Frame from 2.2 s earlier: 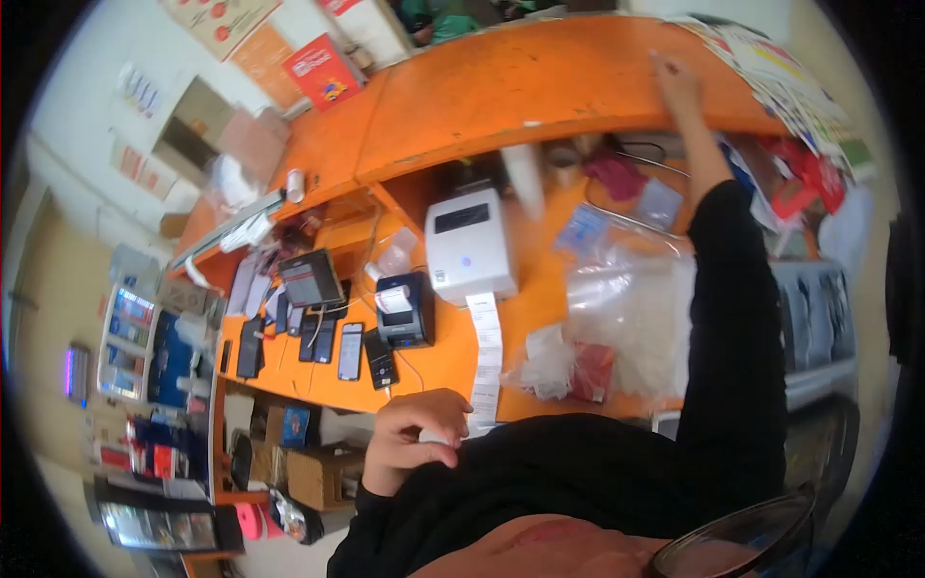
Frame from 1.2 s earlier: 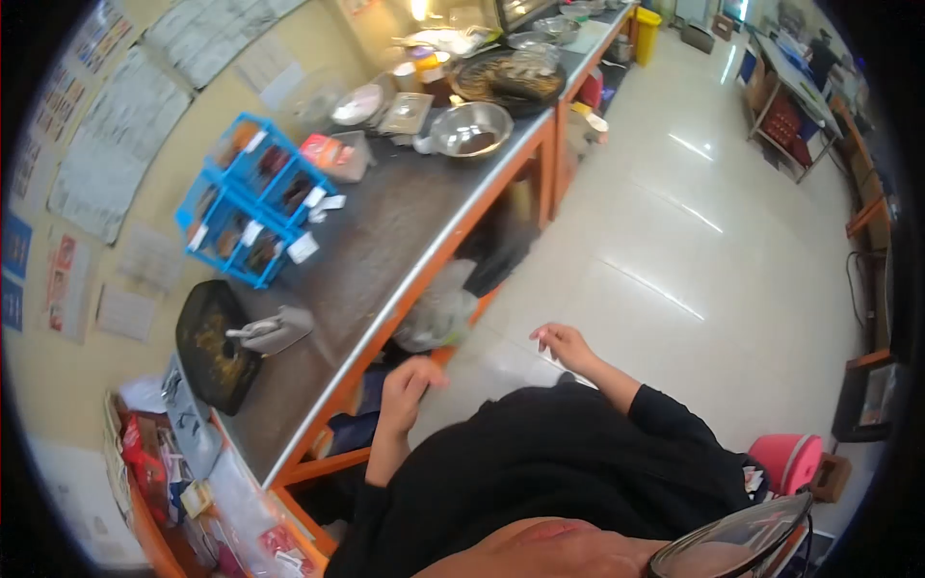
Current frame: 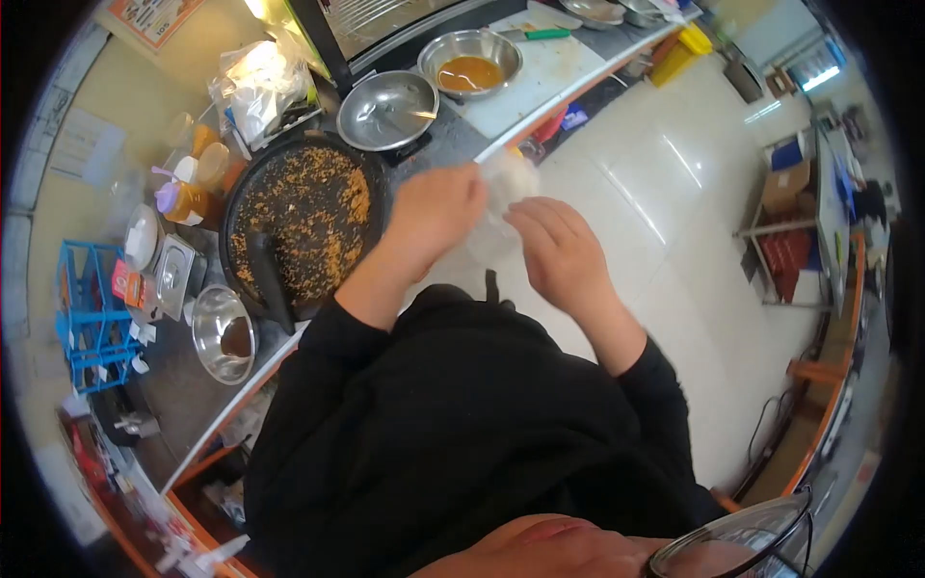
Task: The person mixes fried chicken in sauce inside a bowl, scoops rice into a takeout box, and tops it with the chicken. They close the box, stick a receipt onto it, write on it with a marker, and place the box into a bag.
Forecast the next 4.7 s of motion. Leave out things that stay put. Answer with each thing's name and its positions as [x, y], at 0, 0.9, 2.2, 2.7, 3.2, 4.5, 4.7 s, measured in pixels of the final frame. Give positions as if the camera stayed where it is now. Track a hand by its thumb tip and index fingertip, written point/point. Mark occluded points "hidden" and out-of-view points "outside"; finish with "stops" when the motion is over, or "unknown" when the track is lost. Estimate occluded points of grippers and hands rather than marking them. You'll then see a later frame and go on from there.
steel bowl with a fork: [387, 111] [387, 111] [387, 111] [386, 110] [344, 116] [305, 181] [305, 181]
steel bowl of yellow sauce: [470, 65] [470, 65] [470, 65] [470, 65] [465, 58] [394, 102] [391, 106]
left hand: [479, 185]/[470, 187] [451, 30]/[446, 25] [484, 73]/[477, 71] [384, 150]/[412, 167] [348, 156]/[367, 162] [428, 158]/[404, 161] [425, 158]/[405, 163]
right hand: [526, 236]/[514, 216] [459, 57]/[449, 45] outside/[407, 9] [482, 16]/outside [498, 57]/[507, 62] [419, 81]/[424, 84] [410, 80]/[415, 85]

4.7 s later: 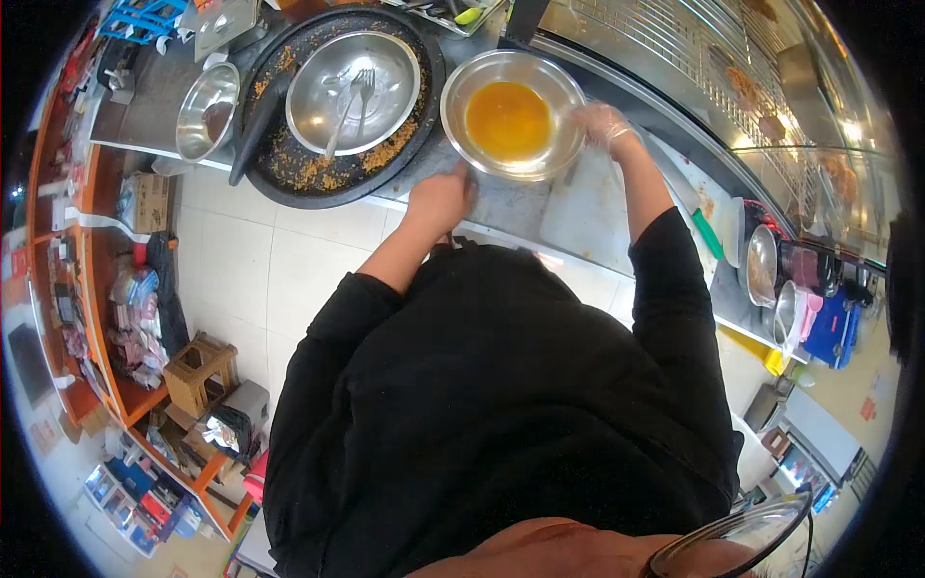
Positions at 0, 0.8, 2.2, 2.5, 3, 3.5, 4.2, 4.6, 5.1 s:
steel bowl of yellow sauce: [513, 116] [571, 152] [516, 122] stops
steel tray of popcorn chicken: hidden hidden hidden hidden hidden [862, 138] [663, 226] [653, 217] [653, 217]
left hand: [474, 187]/[459, 167] [497, 154]/[495, 124] [458, 188]/[456, 178] [454, 194]/[451, 183] [439, 191]/[433, 176] [415, 165]/[421, 169] [547, 213]/[554, 203] [476, 207]/[486, 188] [390, 226]/[398, 200]
right hand: [568, 113]/[568, 119] [619, 167]/[618, 163] [815, 82]/[815, 67] unknown

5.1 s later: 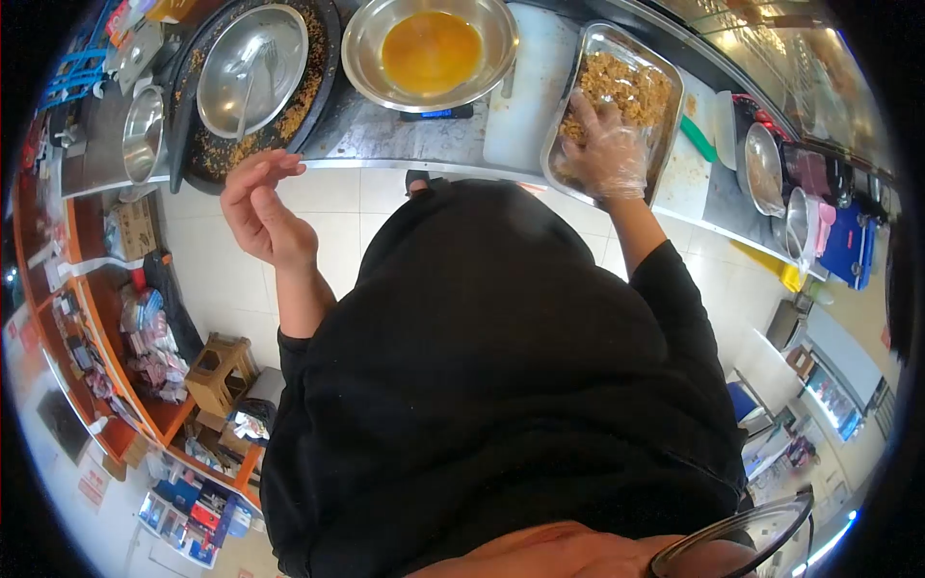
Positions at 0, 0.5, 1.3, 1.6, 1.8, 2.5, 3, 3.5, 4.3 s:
handful of fried chicken pieces: hidden [597, 123] [647, 133] [649, 119] [637, 74] [425, 58] [421, 47] stops
handful of fried chicken pieces: hidden hidden hidden hidden hidden hidden hidden [611, 111] [654, 109]
left hand: [253, 194]/[260, 165] [240, 169]/[247, 145] [309, 177]/[312, 197] [369, 214]/[369, 176] [360, 206]/[377, 208] [333, 269]/[344, 273] [348, 238]/[354, 240] [346, 228]/[350, 229] [345, 229]/[352, 231]
right hand: [572, 137]/[578, 95] [582, 136]/[586, 109] [652, 110]/[643, 106] [651, 92]/[638, 89] [631, 43]/[615, 38] [389, 23]/[413, 5] [604, 82]/[626, 57] [593, 114]/[612, 96] [653, 111]/[658, 107]

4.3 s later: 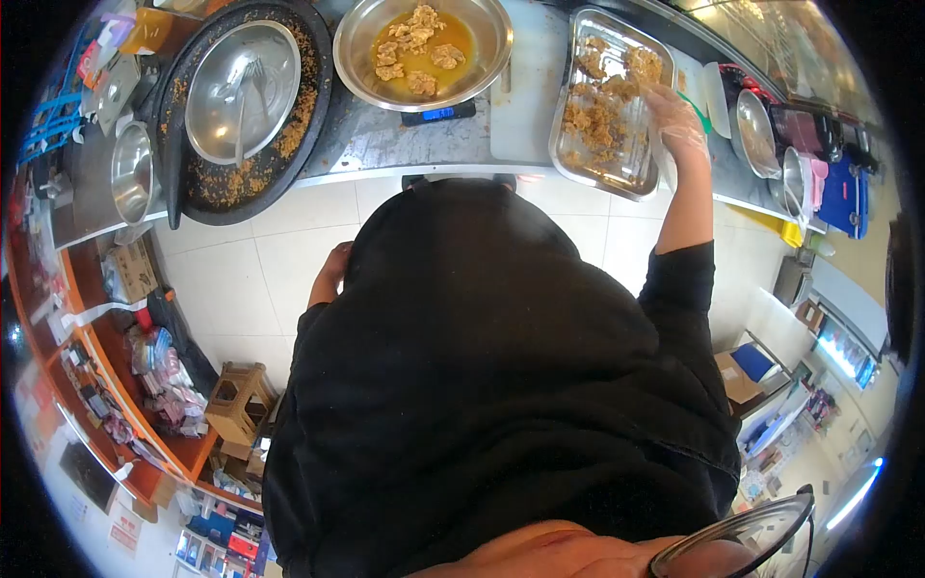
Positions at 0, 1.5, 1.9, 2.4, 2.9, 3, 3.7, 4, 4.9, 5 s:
handful of fried chicken pieces: [650, 90] [583, 45] [421, 32] hidden hidden hidden hidden hidden hidden hidden
handful of fried chicken pieces: hidden hidden hidden hidden hidden hidden [624, 51] [571, 17] [466, 15] [489, 13]
right hand: [650, 92]/[653, 87] [558, 46]/[567, 35] [414, 7]/[433, 14] [615, 68]/[610, 63] [595, 136]/[596, 129] [608, 109]/[609, 103] [606, 41]/[611, 36] [553, 4]/[549, 2] [473, 19]/[464, 14] [495, 14]/[489, 8]

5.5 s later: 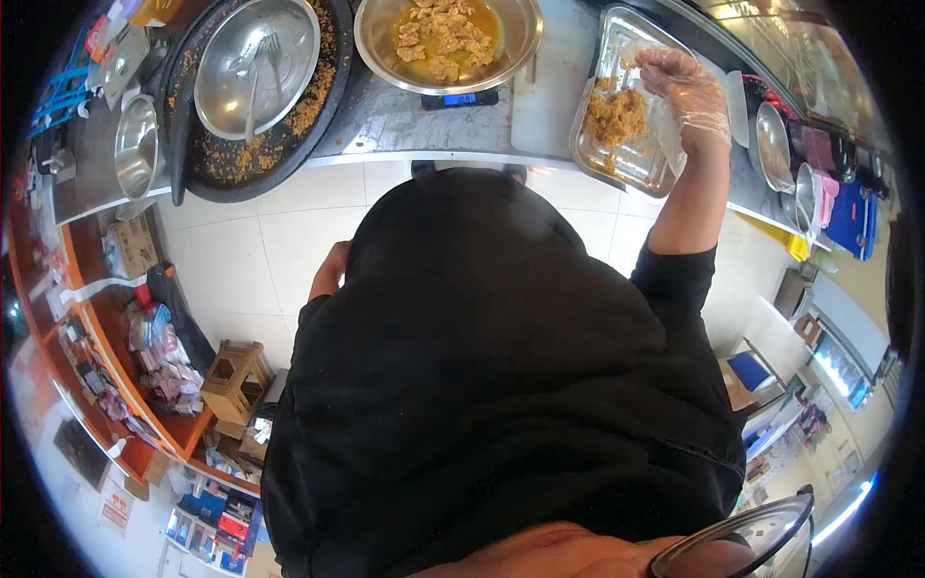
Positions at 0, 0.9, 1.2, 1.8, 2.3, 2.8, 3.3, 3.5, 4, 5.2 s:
handful of fried chicken pieces: [646, 66] [667, 90] hidden hidden hidden hidden hidden hidden hidden hidden
left hand: [359, 242]/[362, 248] [357, 235]/[361, 245] [355, 239]/[359, 249] [354, 234]/[357, 246] [337, 200]/[342, 214] [352, 142]/[358, 160] [432, 103]/[435, 127] [449, 123]/[452, 146] [463, 175]/[466, 199] [434, 121]/[445, 131]
right hand: [641, 65]/[639, 56] [667, 94]/[668, 84] [684, 108]/[684, 94] [665, 194]/[666, 190] unknown

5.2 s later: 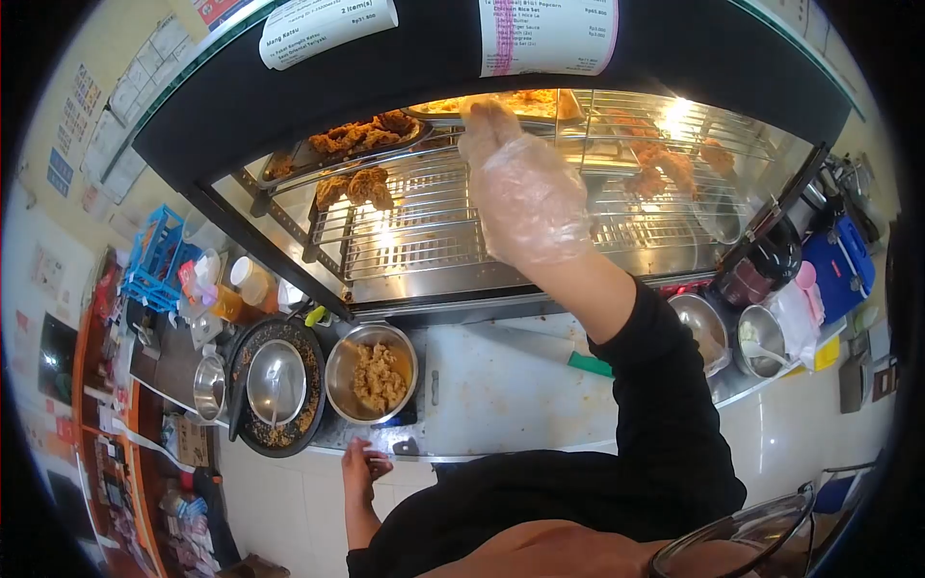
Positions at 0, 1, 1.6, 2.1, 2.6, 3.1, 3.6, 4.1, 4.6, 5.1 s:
steel bowl of yellow sauce: [371, 373] [371, 373] [371, 373] [374, 375] [457, 384] [491, 395] stops
steel tray of popcorn chicken: [494, 105] [516, 105] [516, 105] [516, 105] hidden hidden hidden hidden hidden hidden
left hand: [354, 439]/[371, 443] [348, 414]/[357, 413] [351, 412]/[363, 411] [354, 412]/[361, 410] [422, 417]/[428, 414] [451, 424]/[457, 420] [455, 426]/[461, 427] stops
right hand: [499, 165]/[492, 112] [538, 342]/[530, 316] [536, 345]/[527, 322] [541, 351]/[529, 324] [535, 365]/[519, 355] [488, 425]/[468, 384] [473, 422]/[463, 399] [498, 423]/[486, 391] [492, 424]/[465, 410] [479, 416]/[473, 383]

